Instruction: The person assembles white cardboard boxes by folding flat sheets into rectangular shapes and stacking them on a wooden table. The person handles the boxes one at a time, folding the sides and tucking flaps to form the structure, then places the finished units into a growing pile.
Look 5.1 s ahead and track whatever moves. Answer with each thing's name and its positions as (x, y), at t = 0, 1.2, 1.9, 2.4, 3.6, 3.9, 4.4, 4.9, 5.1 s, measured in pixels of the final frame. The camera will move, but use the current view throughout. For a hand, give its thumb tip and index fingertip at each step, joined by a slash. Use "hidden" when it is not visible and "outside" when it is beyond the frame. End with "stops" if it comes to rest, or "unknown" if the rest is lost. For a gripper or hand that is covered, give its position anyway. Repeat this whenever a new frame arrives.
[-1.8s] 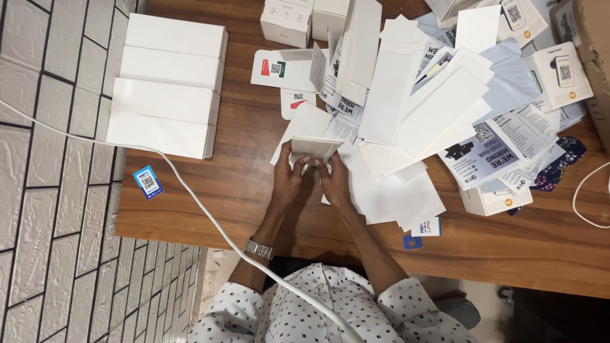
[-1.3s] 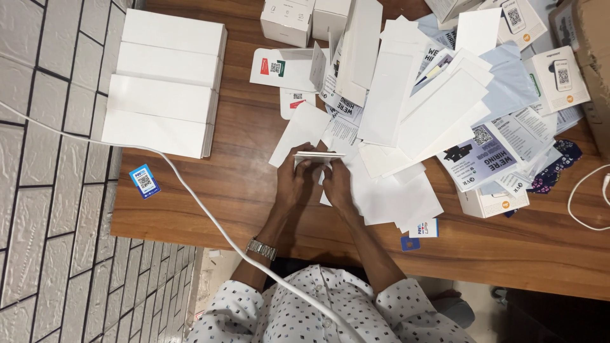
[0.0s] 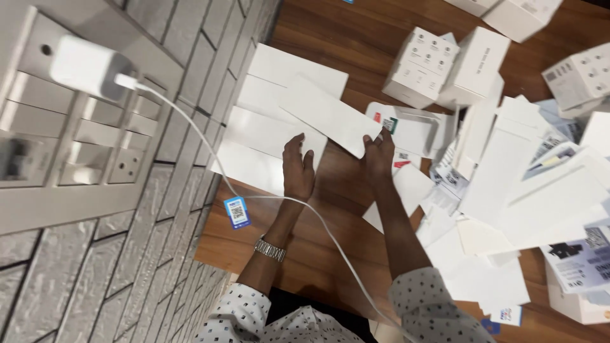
bundle of white cardboard strips: (331, 116) (288, 106) stops
bundle of white cardboard strips: (498, 164) (498, 164) (498, 164) (498, 164) (445, 238) (422, 246) (425, 241) (430, 237) (430, 238)
left hand: (310, 152)/(302, 134) (299, 140)/(290, 116) (299, 146)/(297, 123) (436, 232)/(441, 216) (460, 281)/(449, 256) (448, 266)/(438, 248) (442, 275)/(434, 254) (439, 258)/(430, 247) (439, 276)/(426, 260)
right hand: (365, 138)/(372, 125) (329, 128)/(338, 107) (378, 211)/(379, 202) (492, 255)/(502, 243) (475, 263)/(469, 253) (451, 272)/(446, 259) (462, 265)/(452, 258) (464, 265)/(455, 259) (466, 256)/(457, 249)

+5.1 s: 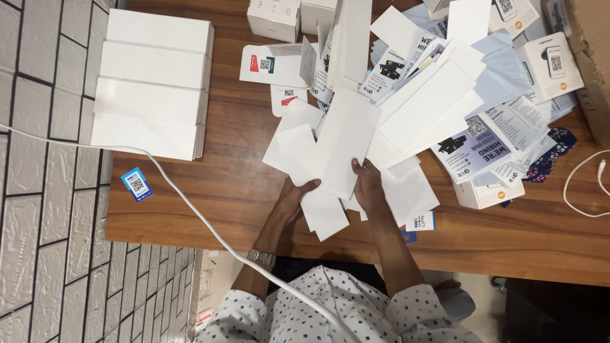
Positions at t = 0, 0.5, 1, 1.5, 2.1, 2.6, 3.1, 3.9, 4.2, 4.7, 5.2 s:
bundle of white cardboard strips: (332, 157) (318, 162) (307, 150) (310, 140) (321, 141) (270, 128) (227, 113) (179, 11) (154, 20) stops
left hand: (319, 182)/(316, 174) (303, 169)/(300, 162) (312, 154)/(307, 144) (308, 147)/(292, 125) (306, 143)/(307, 129) (254, 124)/(245, 110) (196, 106)/(192, 96) (159, 81)/(143, 62) (150, 61)/(125, 36) (147, 55)/(122, 29) (146, 54)/(125, 31)
right hand: (354, 160)/(350, 158) (350, 164)/(348, 153) (321, 163)/(316, 148) (317, 146)/(319, 129) (321, 145)/(317, 129) (308, 153)/(312, 139) (264, 136)/(276, 120) (213, 21)/(221, 2) (195, 20)/(202, 5) (185, 25)/(203, 6) (184, 28)/(204, 6)

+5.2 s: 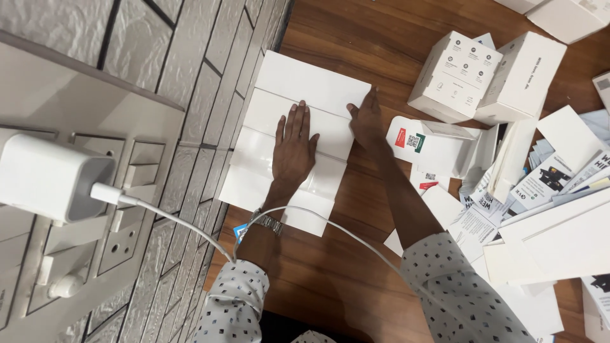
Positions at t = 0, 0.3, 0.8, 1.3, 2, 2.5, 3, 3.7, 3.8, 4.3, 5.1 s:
bundle of white cardboard strips: hidden hidden (601, 270) outside (571, 280) (511, 281) (500, 287) (457, 317) (456, 315) (452, 308) (393, 238)
left hand: (317, 135)/(305, 108) (321, 137)/(309, 110) (360, 186)/(360, 168) (512, 286)/(531, 274) (510, 283)/(524, 239) (484, 283)/(488, 259) (463, 298)/(470, 278) (446, 329)/(456, 305) (437, 319)/(455, 305) (414, 293)/(438, 285) (402, 259)/(415, 225)
right hand: (350, 104)/(376, 85) (375, 130)/(390, 116) (448, 267)/(449, 251) (562, 317)/(602, 319) (548, 309)/(574, 297) (518, 302)/(529, 282) (482, 300)/(501, 277) (447, 316)/(467, 300) (449, 312)/(467, 298) (460, 323)/(500, 306) (435, 268)/(436, 255)

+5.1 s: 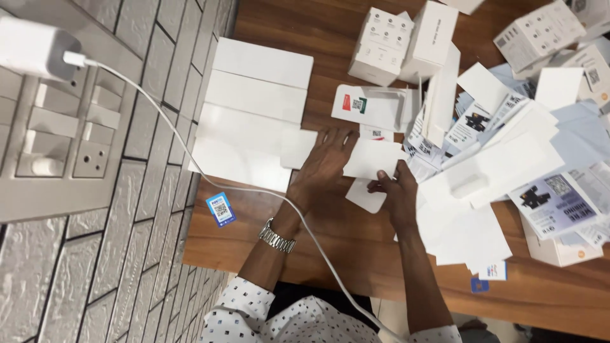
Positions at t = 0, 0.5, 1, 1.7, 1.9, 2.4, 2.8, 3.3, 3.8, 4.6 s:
bundle of white cardboard strips: (343, 155) (292, 91) (262, 87) (256, 85) (261, 92) stops
bundle of white cardboard strips: (441, 93) (441, 93) (441, 93) (441, 93) (441, 93) (441, 93) (441, 93) (440, 91) (450, 91) (440, 151)
left hand: (351, 167)/(354, 134) (290, 126)/(282, 97) (279, 123)/(261, 99) (278, 122)/(261, 98) (278, 123)/(263, 100) (384, 168)/(395, 151) (432, 154)/(430, 129) (436, 157)/(436, 131) (447, 159)/(445, 134) (432, 175)/(428, 170)
right hand: (380, 172)/(380, 163) (327, 109)/(325, 104) (311, 103)/(320, 86) (303, 106)/(307, 86) (323, 129)/(323, 115) (446, 192)/(446, 179) (465, 157)/(469, 144) (429, 108)/(465, 95) (445, 110)/(438, 107) (439, 172)/(439, 164)

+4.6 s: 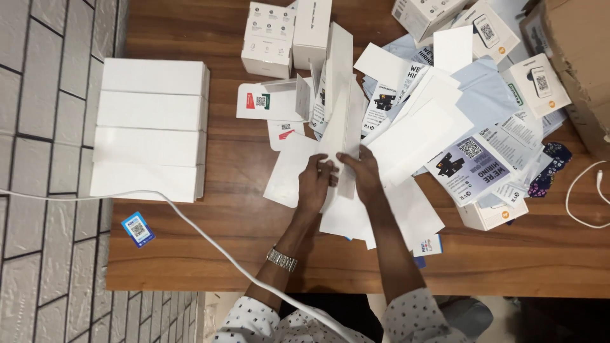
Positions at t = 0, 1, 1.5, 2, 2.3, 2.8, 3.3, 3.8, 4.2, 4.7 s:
bundle of white cardboard strips: (345, 133) (299, 181) (294, 160) (285, 143) (277, 159) (251, 162) (276, 170) (274, 171) stops
left hand: (329, 160)/(329, 155) (293, 187)/(293, 180) (277, 194)/(270, 181) (266, 184)/(265, 178) (265, 186)/(261, 164) (251, 176)/(252, 161) (234, 165)/(231, 140) (235, 161)/(242, 154) (232, 170)/(243, 153) (227, 167)/(239, 154)
right hand: (341, 155)/(347, 146) (279, 207)/(293, 185) (283, 180)/(290, 167) (255, 175)/(295, 147) (247, 181)/(290, 146) (269, 175)/(273, 157) (290, 185)/(278, 165) (309, 196)/(304, 173) (313, 192)/(310, 167) (315, 200)/(304, 176)

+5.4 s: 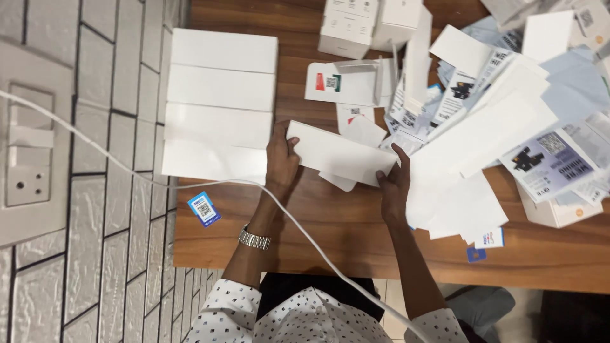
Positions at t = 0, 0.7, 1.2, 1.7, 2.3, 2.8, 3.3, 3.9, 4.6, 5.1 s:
bundle of white cardboard strips: (341, 154) (247, 134) (213, 128) (211, 128) (220, 128) stops
bundle of white cardboard strips: (417, 61) (417, 61) (417, 61) (417, 61) (417, 61) (417, 61) (417, 61) (421, 58) (410, 135) (358, 176)
left hand: (286, 148)/(292, 122) (230, 165)/(192, 151) (212, 161)/(174, 150) (206, 158)/(174, 148) (298, 175)/(291, 154) (394, 179)/(394, 159) (408, 115)/(404, 106) (444, 96)/(430, 95) (413, 179)/(405, 163) (355, 197)/(353, 182)
right hand: (379, 175)/(393, 145) (294, 147)/(298, 119) (256, 140)/(264, 118) (248, 142)/(265, 115) (329, 180)/(331, 163) (426, 196)/(424, 183) (457, 151)/(455, 134) (442, 131)/(441, 92) (442, 142)/(433, 132) (383, 188)/(376, 176)

